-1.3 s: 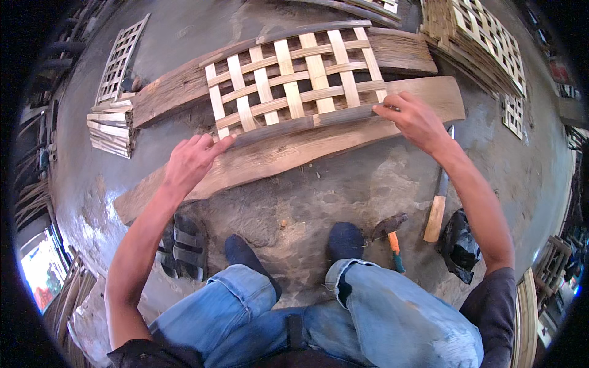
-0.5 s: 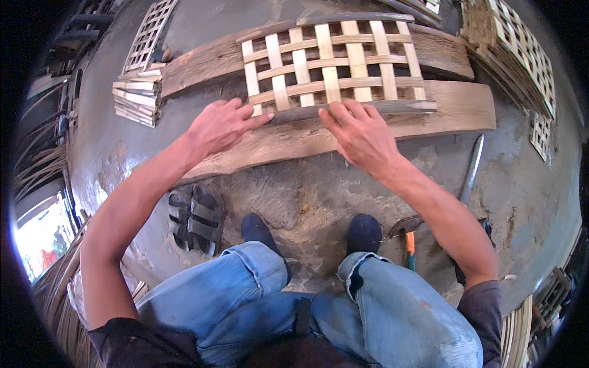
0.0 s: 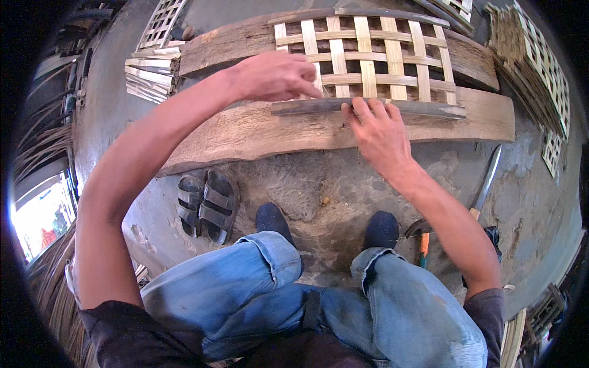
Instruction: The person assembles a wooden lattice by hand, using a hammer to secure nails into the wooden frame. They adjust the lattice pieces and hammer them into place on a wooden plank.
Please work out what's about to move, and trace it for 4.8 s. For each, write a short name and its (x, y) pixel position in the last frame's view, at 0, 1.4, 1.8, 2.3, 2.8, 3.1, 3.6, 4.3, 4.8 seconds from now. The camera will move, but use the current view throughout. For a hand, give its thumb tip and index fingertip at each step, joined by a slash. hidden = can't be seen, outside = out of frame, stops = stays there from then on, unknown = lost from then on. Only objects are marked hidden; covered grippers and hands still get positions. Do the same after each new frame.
long dark bamboo strip: (368, 106) (375, 104) (359, 108) (358, 105) (356, 105) (356, 104) (355, 104) (364, 105) (377, 106)
left hand: (295, 96)/(321, 97) (313, 107)/(352, 106) (310, 113)/(348, 109) (322, 105)/(358, 108) (323, 104)/(360, 107) (323, 105)/(360, 108) (338, 81)/(367, 70) (292, 115)/(292, 90) (298, 113)/(294, 88)
right hand: (362, 129)/(350, 107) outside (333, 229)/(308, 228) (296, 111)/(298, 108) (304, 113)/(306, 108) (302, 112)/(302, 108) stops

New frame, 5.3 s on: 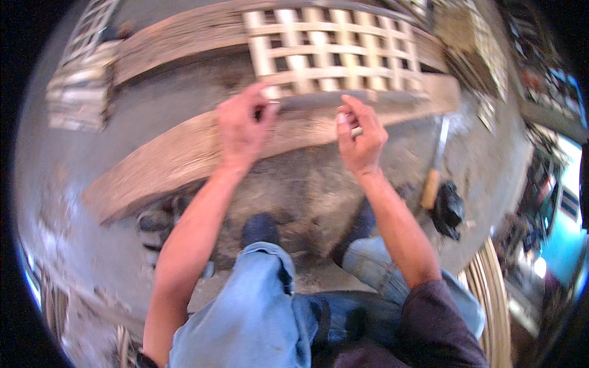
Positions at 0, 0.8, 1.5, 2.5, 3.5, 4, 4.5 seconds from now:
claw hammer with orange and green handle: (411, 206) (426, 202) (501, 107) (308, 122) (308, 122) (303, 119) (297, 120)
left hand: (272, 109)/(269, 85) (274, 108)/(272, 89) (279, 103)/(275, 89) (277, 103)/(271, 87) (277, 106)/(269, 87) (268, 108)/(257, 87) (265, 109)/(254, 91)
right hand: (340, 114)/(342, 100) (423, 210)/(428, 208) (498, 116)/(490, 121) (310, 122)/(316, 120) (306, 124)/(314, 119) (304, 121)/(312, 120) (298, 121)/(309, 116)

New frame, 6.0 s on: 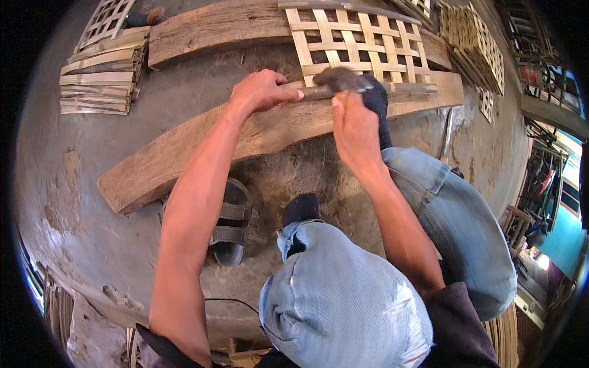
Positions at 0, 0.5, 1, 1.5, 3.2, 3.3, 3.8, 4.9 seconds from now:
claw hammer with orange and green handle: (344, 94) (339, 98) (342, 96) (334, 92) (400, 182) stops
long dark bamboo strip: (361, 90) (359, 88) (361, 89) (357, 87) (326, 76) stops
left hand: (301, 95)/(284, 93) (299, 97)/(283, 89) (302, 98)/(285, 92) (299, 99)/(281, 93) (382, 131)/(384, 129) (395, 145)/(398, 142) (427, 179)/(435, 176) (314, 112)/(320, 102)
right hand: (335, 101)/(341, 103) (331, 99)/(339, 101) (334, 102)/(338, 103) (326, 102)/(334, 103) (413, 176)/(421, 158) (430, 190)/(438, 156) (414, 305)/(423, 331) (441, 202)/(444, 204)

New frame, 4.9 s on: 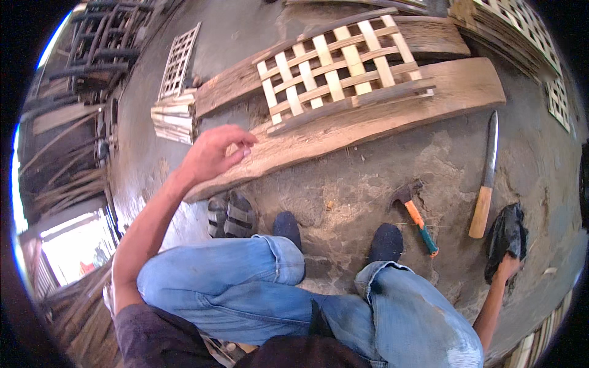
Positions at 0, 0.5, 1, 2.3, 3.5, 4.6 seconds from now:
long dark bamboo strip: (350, 103) (350, 103) (350, 103) (378, 117) stops
left hand: (244, 151)/(252, 142) (241, 163)/(245, 153) (238, 171)/(243, 161) (313, 127)/(311, 112) (316, 131)/(315, 114) (320, 127)/(318, 113)
right hand: (508, 249)/(513, 251) (516, 241)/(524, 240) (519, 242)/(528, 238) (345, 99)/(343, 95) (446, 85)/(446, 83) (446, 90)/(447, 88)

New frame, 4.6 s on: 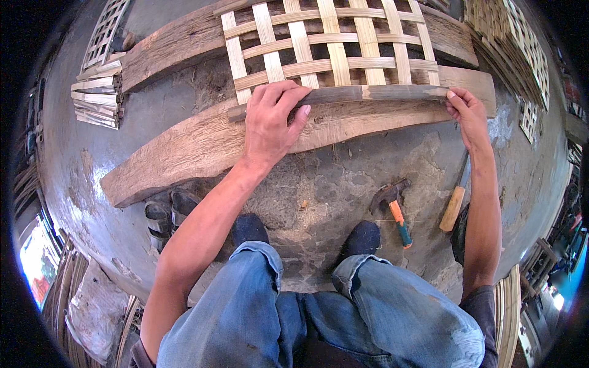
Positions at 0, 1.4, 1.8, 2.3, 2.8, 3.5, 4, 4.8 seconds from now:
left hand: (304, 108)/(307, 90) (322, 77)/(372, 85) (306, 90)/(364, 95) (310, 88)/(379, 94) (306, 89)/(376, 94) (330, 87)/(391, 93) (323, 89)/(389, 93) (330, 86)/(397, 95)
right hand: (449, 92)/(447, 90) (438, 88)/(455, 94) (440, 90)/(456, 95) (443, 90)/(458, 94) (399, 122)/(388, 95) (346, 130)/(337, 100) (388, 358)/(406, 365) (330, 117)/(331, 109)

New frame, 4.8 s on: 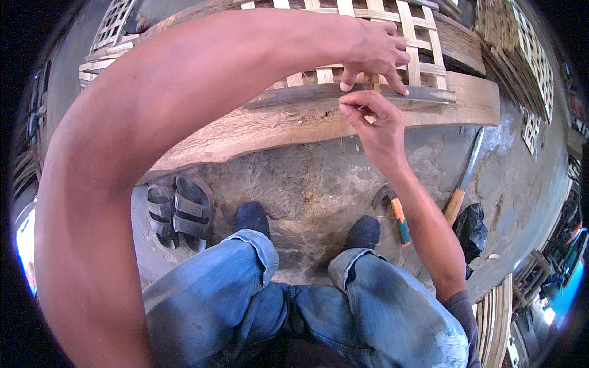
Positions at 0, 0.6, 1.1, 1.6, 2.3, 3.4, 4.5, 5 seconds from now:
claw hammer with orange and green handle: (397, 208) (397, 208) hidden hidden hidden (410, 206) (476, 189) (388, 110)
small metal nail: (340, 103) (459, 244) (511, 225) (490, 75) (338, 81) (331, 82) (329, 82) (335, 87)
left hand: (341, 84)/(404, 96) (338, 85)/(401, 92) (340, 85)/(403, 94) (337, 87)/(396, 94) (333, 86)/(341, 67) (329, 84)/(330, 75) (325, 83)/(328, 66) (330, 91)/(332, 72)
right hand: (340, 113)/(342, 105) (460, 254)/(483, 246) (517, 230)/(541, 214) (494, 103)/(512, 77) (341, 84)/(346, 78) (397, 207)/(404, 203) (471, 179)/(466, 173) (387, 111)/(395, 112)

